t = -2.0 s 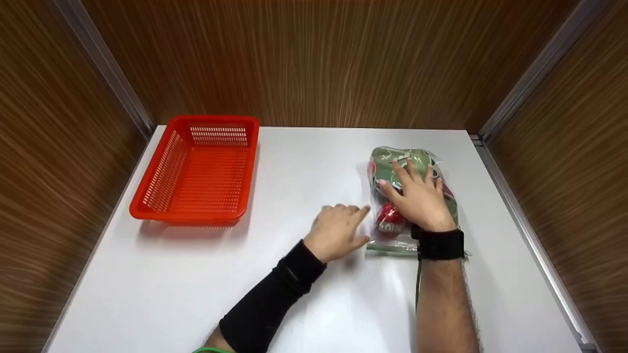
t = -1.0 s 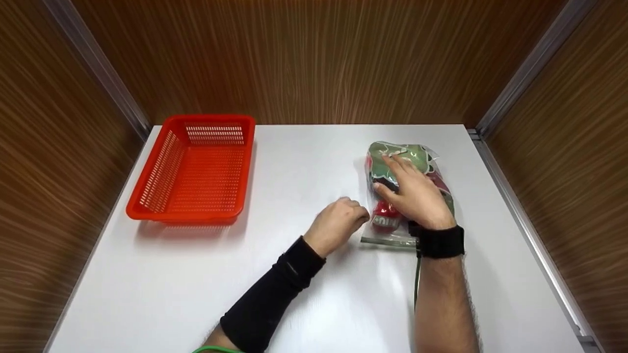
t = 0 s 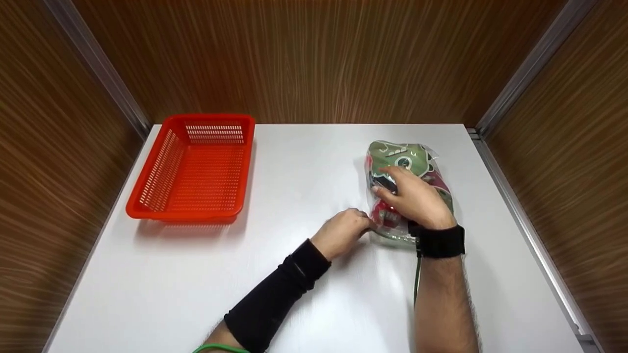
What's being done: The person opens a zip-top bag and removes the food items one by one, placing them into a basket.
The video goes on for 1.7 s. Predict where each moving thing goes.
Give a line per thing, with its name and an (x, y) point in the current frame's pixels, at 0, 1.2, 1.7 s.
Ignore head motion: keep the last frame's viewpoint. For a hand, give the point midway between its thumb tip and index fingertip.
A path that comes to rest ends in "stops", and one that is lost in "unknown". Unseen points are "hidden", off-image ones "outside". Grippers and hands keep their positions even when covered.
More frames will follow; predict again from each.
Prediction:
clear zip-top bag with green print: (407, 193) (372, 187) (343, 177)
left hand: (376, 229) (346, 178) (320, 158)
right hand: (380, 177) (359, 208) (352, 198)

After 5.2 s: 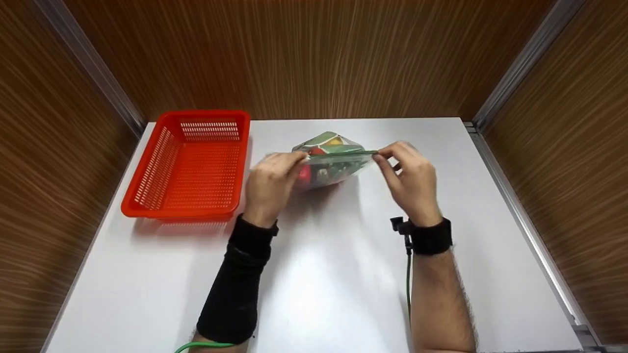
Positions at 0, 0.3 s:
left hand: (311, 156) (280, 144)
right hand: (381, 155) (401, 148)

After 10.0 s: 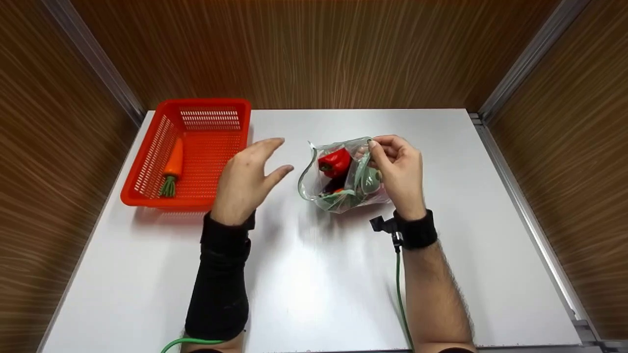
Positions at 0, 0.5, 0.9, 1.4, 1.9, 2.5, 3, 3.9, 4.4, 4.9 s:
smaller toy carrot with green leaves: (338, 191) (338, 191) (338, 191) (339, 194) (340, 195) (335, 197) (335, 192) (327, 181) (318, 174) (303, 167)
left hand: (293, 152) (319, 163) (337, 172) (348, 182) (347, 197) (340, 206) (333, 197) (318, 170) (308, 161) (290, 153)

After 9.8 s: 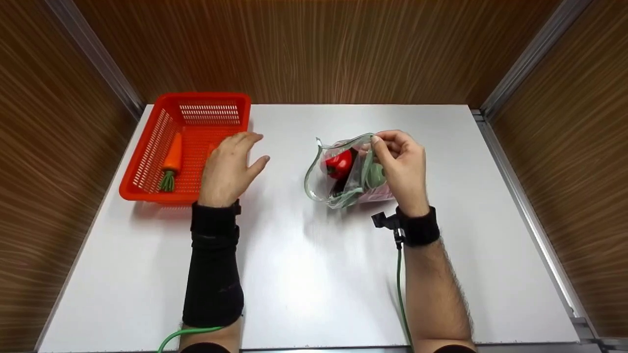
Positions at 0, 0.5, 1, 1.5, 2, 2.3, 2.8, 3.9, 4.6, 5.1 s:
clear zip-top bag with green print: (349, 172) (349, 171) (349, 171) (351, 171) (352, 172) (352, 173) (353, 173) (357, 183) (359, 185) (363, 190)
left hand: (270, 145) (297, 148) (321, 159) (338, 170) (347, 178) (346, 178) (344, 174) (350, 183) (353, 202) (349, 208)
right hand: (377, 137) (377, 137) (376, 137) (375, 137) (374, 137) (372, 140) (367, 146) (365, 151) (361, 151) (357, 153)

